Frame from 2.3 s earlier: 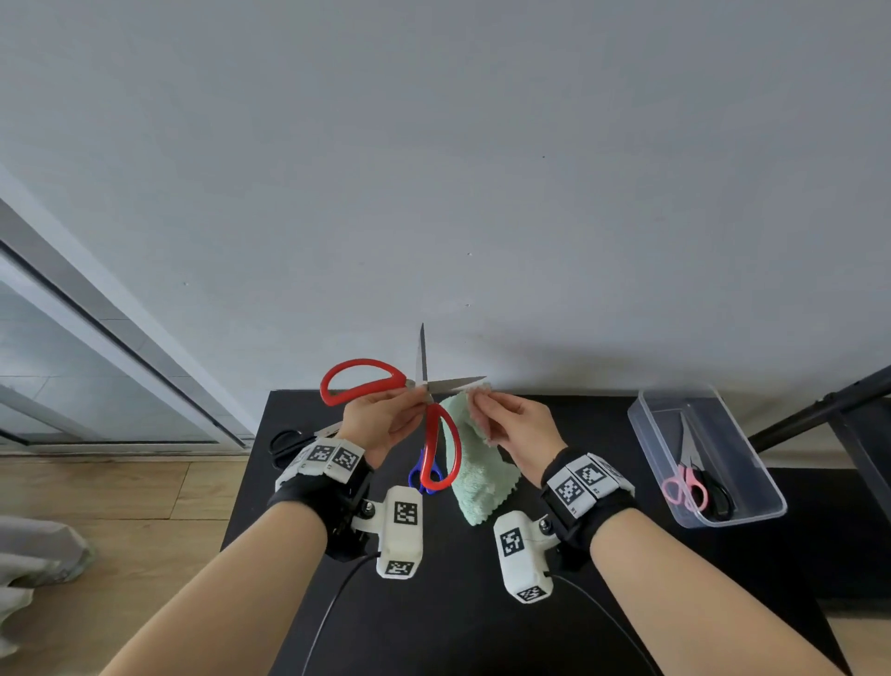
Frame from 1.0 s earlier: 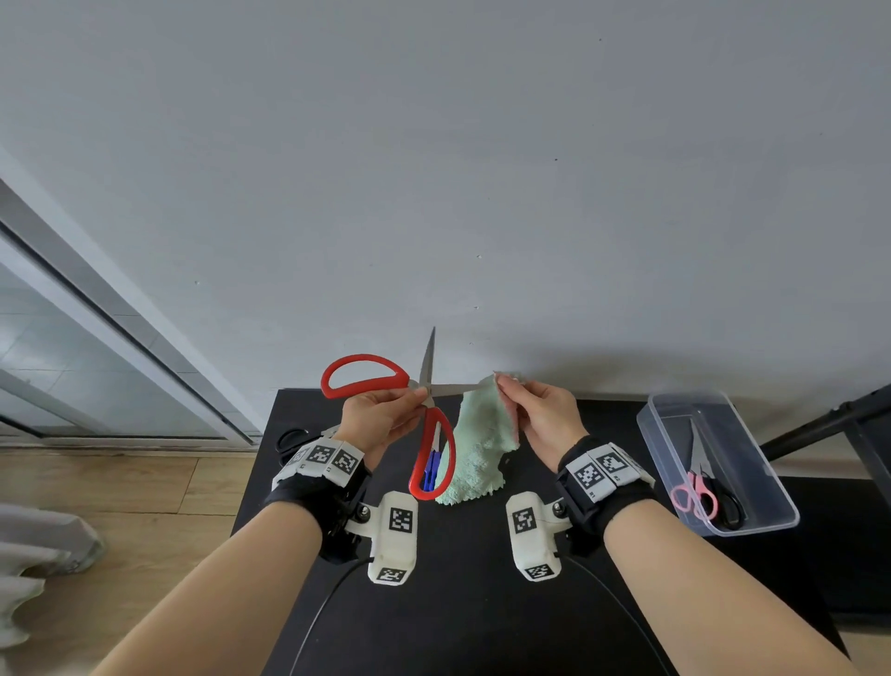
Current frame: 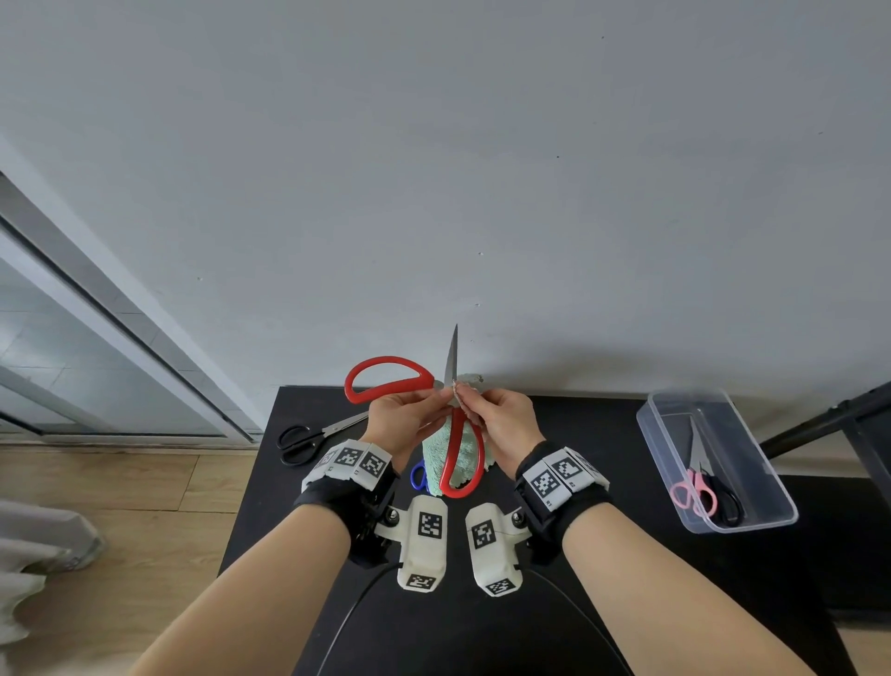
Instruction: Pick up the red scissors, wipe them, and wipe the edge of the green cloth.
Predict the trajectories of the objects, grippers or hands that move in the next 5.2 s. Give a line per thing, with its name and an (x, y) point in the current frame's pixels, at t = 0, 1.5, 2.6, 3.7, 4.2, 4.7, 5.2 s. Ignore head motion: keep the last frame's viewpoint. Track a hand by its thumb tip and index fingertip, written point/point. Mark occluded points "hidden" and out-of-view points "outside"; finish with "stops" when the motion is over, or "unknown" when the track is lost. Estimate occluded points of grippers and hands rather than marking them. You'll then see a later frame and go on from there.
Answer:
red-handled scissors: (448, 389) (446, 399) (448, 416) (447, 402) (441, 409) (435, 425) (442, 440)
light green cloth: (454, 446) (473, 441) (468, 452) (478, 446) (468, 446) (483, 439) (476, 456)
left hand: (449, 391)/(450, 393) (445, 400)/(445, 402) (451, 418)/(449, 417) (450, 406)/(446, 410) (444, 412)/(440, 409) (438, 423)/(435, 427) (448, 447)/(441, 446)
right hand: (460, 388)/(454, 395) (478, 388)/(475, 396) (472, 391)/(477, 410) (455, 403)/(455, 401) (461, 394)/(466, 408) (504, 374)/(508, 396) (458, 436)/(462, 431)

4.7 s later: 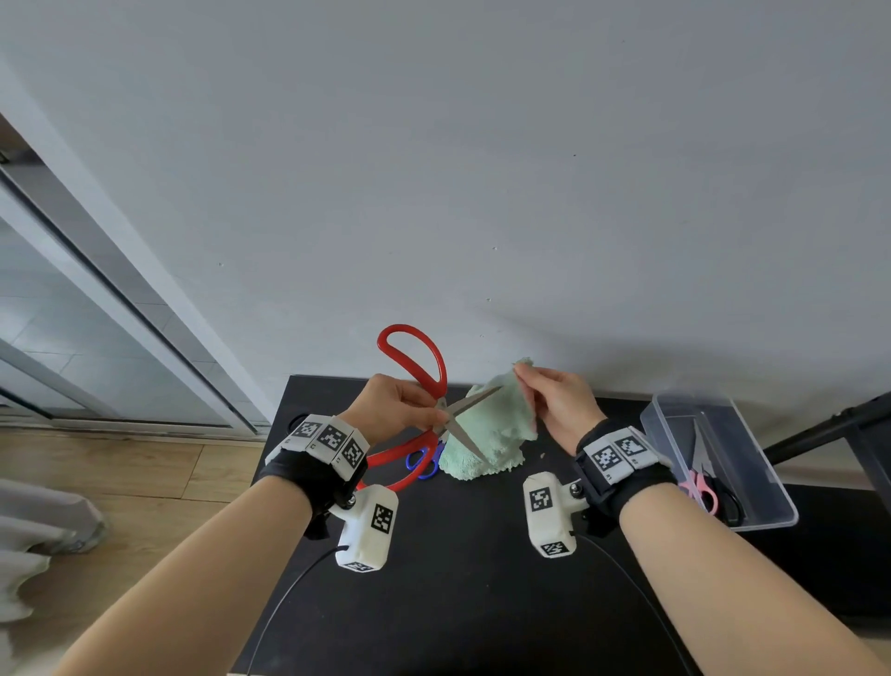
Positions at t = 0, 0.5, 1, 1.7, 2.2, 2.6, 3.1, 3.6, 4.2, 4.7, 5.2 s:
red-handled scissors: (444, 414) (450, 428) (453, 419) (443, 420) (431, 422) (451, 428) (460, 424) (452, 426) (441, 422) (434, 426) (436, 438)
light green cloth: (490, 429) (485, 445) (482, 443) (484, 436) (493, 436) (484, 453) (481, 454) (485, 444) (492, 439) (487, 439) (486, 443)
left hand: (448, 412)/(444, 415) (456, 435)/(450, 435) (455, 426)/(451, 425) (444, 419)/(444, 419) (432, 421)/(430, 424) (453, 431)/(449, 430) (463, 427)/(458, 425) (453, 425)/(450, 425) (442, 419)/(441, 419) (435, 422)/(434, 423) (439, 436)/(436, 439)
right hand: (513, 367)/(516, 388) (466, 424)/(470, 421) (454, 427)/(463, 425) (475, 417)/(483, 419) (494, 398)/(506, 406) (458, 427)/(466, 427) (465, 428)/(474, 431) (483, 423)/(487, 421) (507, 415)/(509, 414) (521, 456)/(526, 442) (524, 458)/(538, 459)

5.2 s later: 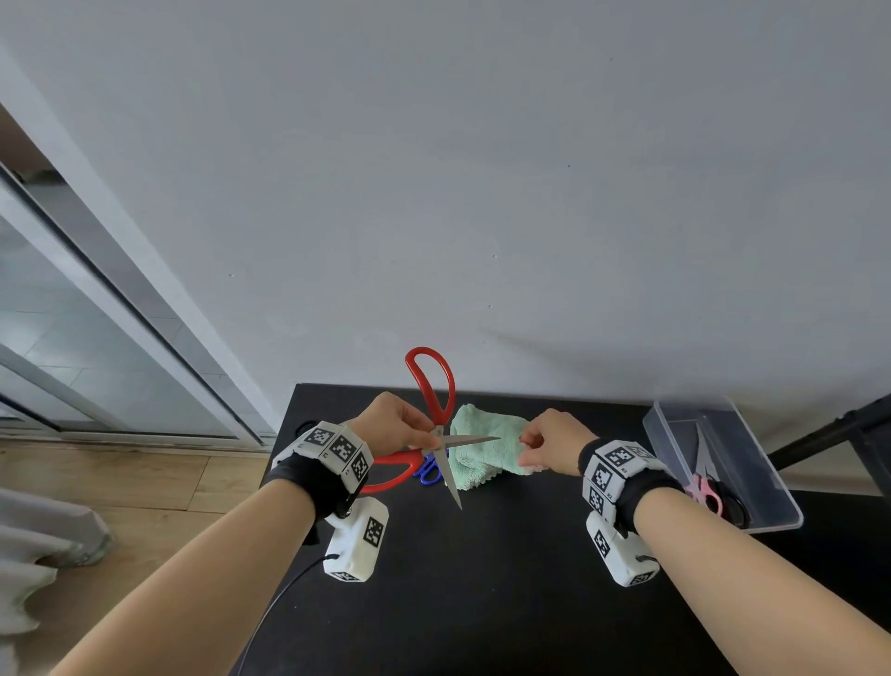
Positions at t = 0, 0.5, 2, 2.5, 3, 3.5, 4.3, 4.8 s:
red-handled scissors: (440, 442) (437, 442) (456, 406) (464, 375) (464, 363) (453, 373) (440, 393) (467, 435)
light green cloth: (489, 445) (503, 456) stops
left hand: (443, 440)/(440, 443) (441, 440)/(442, 442) (435, 380)/(448, 412) (419, 405)/(416, 399) (433, 411)/(434, 411) (423, 395)/(436, 406) (437, 395)/(438, 391) (466, 434)/(464, 433)
right hand: (527, 462)/(541, 462) (513, 427)/(514, 400) (511, 399)/(509, 402) (504, 416)/(496, 414) (484, 418)/(476, 418) (470, 429)/(461, 433) (465, 450)/(459, 449) (563, 478)/(559, 483)

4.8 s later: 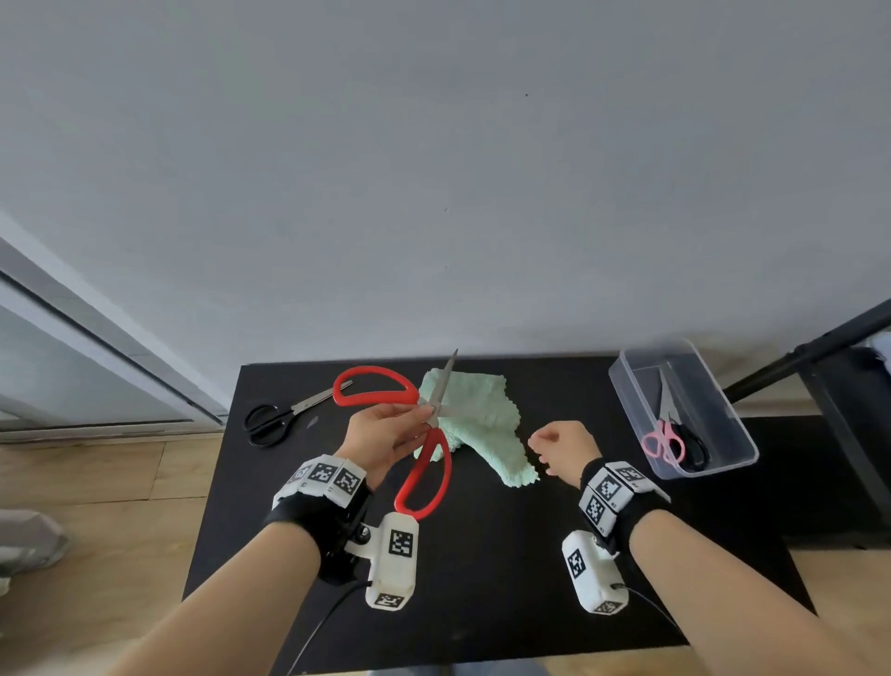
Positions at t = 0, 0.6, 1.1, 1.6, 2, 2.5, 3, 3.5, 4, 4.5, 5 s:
red-handled scissors: (432, 410) (440, 422) (446, 395) (441, 383) (439, 387) (442, 391) (406, 364) (416, 363) (422, 369) (411, 376) (402, 360)
light green cloth: (480, 417) (479, 409) (478, 413) (455, 463) (454, 471) (458, 468) (455, 456) (431, 438) (438, 448) stops
left hand: (430, 409)/(428, 407) (438, 421)/(436, 418) (445, 397)/(442, 388) (440, 384)/(433, 379) (441, 390)/(435, 385) (440, 393)/(437, 387) (405, 364)/(401, 363) (415, 366)/(413, 356) (424, 377)/(420, 371) (412, 380)/(408, 376) (399, 365)/(404, 363)
right hand: (533, 440)/(529, 445) (518, 478)/(527, 474) (494, 393)/(501, 392) (464, 372)/(457, 386) (445, 392)/(444, 389) (449, 400)/(456, 407) (481, 389)/(483, 396) (440, 369)/(437, 370) (428, 379)/(428, 376) (459, 393)/(459, 396) (457, 370)/(447, 375)

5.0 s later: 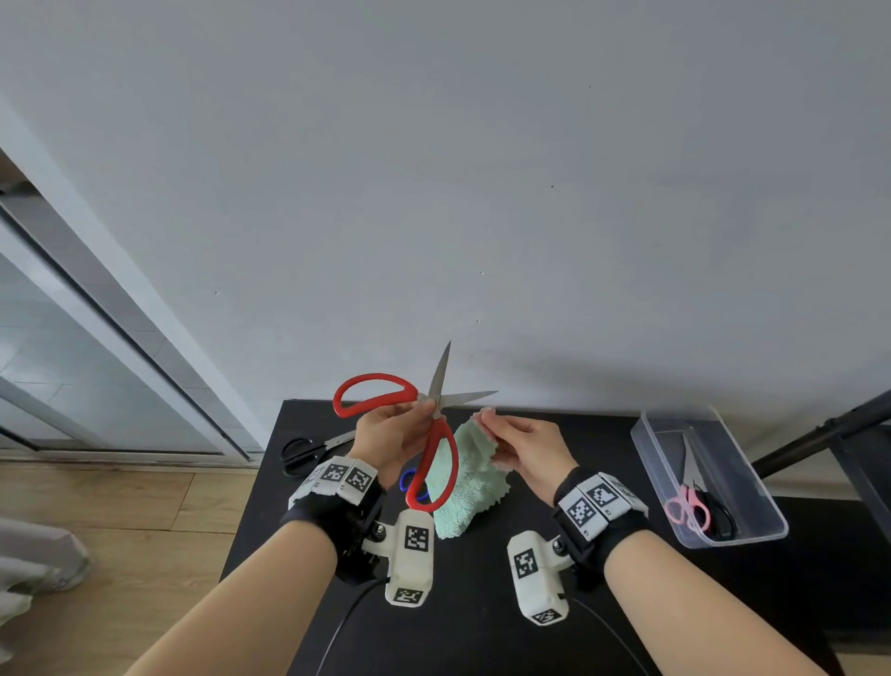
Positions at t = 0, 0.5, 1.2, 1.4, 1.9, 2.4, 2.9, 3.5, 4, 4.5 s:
red-handled scissors: (433, 401) (446, 405) (442, 398) (440, 398) (436, 390) (452, 394) (441, 391) (441, 396) (446, 399) (447, 408)
light green cloth: (468, 478) (453, 471) (470, 452) (475, 451) (482, 454) (467, 450) (477, 446) (478, 450) (464, 458) (457, 462)
left hand: (431, 405)/(434, 405) (444, 408)/(443, 409) (441, 404)/(441, 401) (439, 402)/(436, 399) (434, 392)/(436, 392) (451, 398)/(449, 397) (439, 393)/(436, 391) (441, 398)/(438, 396) (450, 405)/(443, 401) (447, 411)/(440, 406)
right hand: (483, 414)/(473, 418) (458, 410)/(453, 406) (485, 392)/(484, 416) (494, 390)/(496, 416) (479, 400)/(473, 410) (464, 392)/(458, 401) (487, 386)/(491, 413) (483, 390)/(483, 399) (452, 403)/(453, 399) (462, 400)/(466, 408)

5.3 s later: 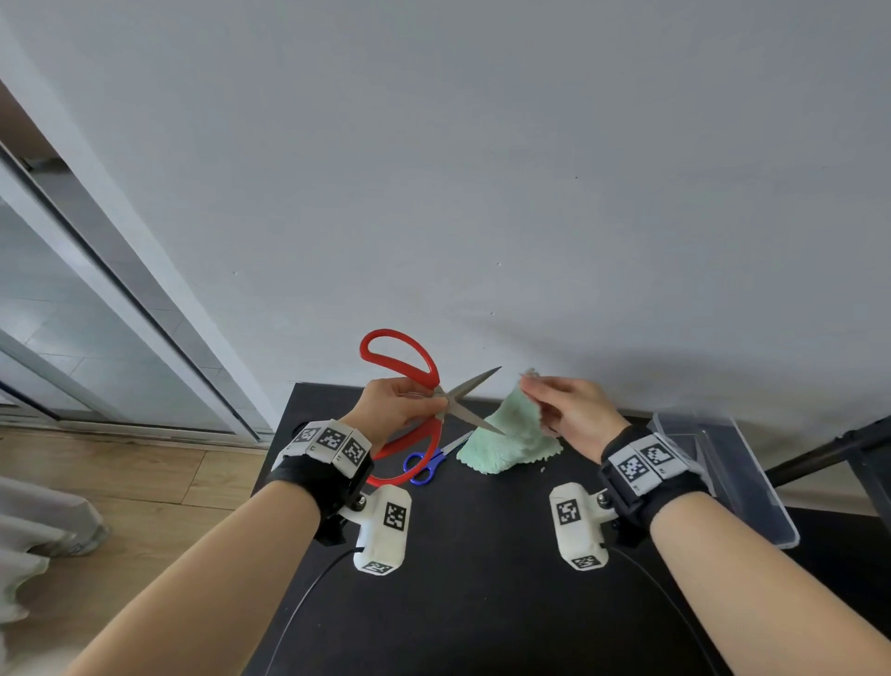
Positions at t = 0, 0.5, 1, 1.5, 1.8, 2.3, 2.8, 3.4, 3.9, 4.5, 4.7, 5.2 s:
red-handled scissors: (444, 400) (462, 400) (465, 402) (453, 409) (444, 426) (451, 431) (458, 431) (430, 434) (461, 433) (452, 435) (428, 436) (408, 412)
light green cloth: (510, 435) (489, 446) (488, 447) (494, 446) (503, 448) (478, 460) (475, 465) (486, 461) (482, 473) (480, 473) (479, 468) (474, 469)
left hand: (444, 401)/(441, 398) (465, 402)/(456, 397) (465, 405)/(462, 399) (451, 407)/(449, 402) (443, 425)/(444, 420) (451, 434)/(454, 425) (454, 435)/(452, 427) (431, 433)/(428, 428) (458, 437)/(455, 430) (451, 435)/(450, 426) (426, 436)/(424, 428) (410, 415)/(406, 412)
right hand: (521, 383)/(517, 389) (470, 397)/(475, 400) (480, 392)/(485, 403) (503, 381)/(512, 401) (501, 393)/(508, 394) (459, 434)/(461, 427) (465, 436)/(473, 437) (508, 429)/(511, 429) (463, 440)/(468, 439) (482, 441)/(489, 442) (501, 443)/(507, 444) (491, 445)/(498, 448)

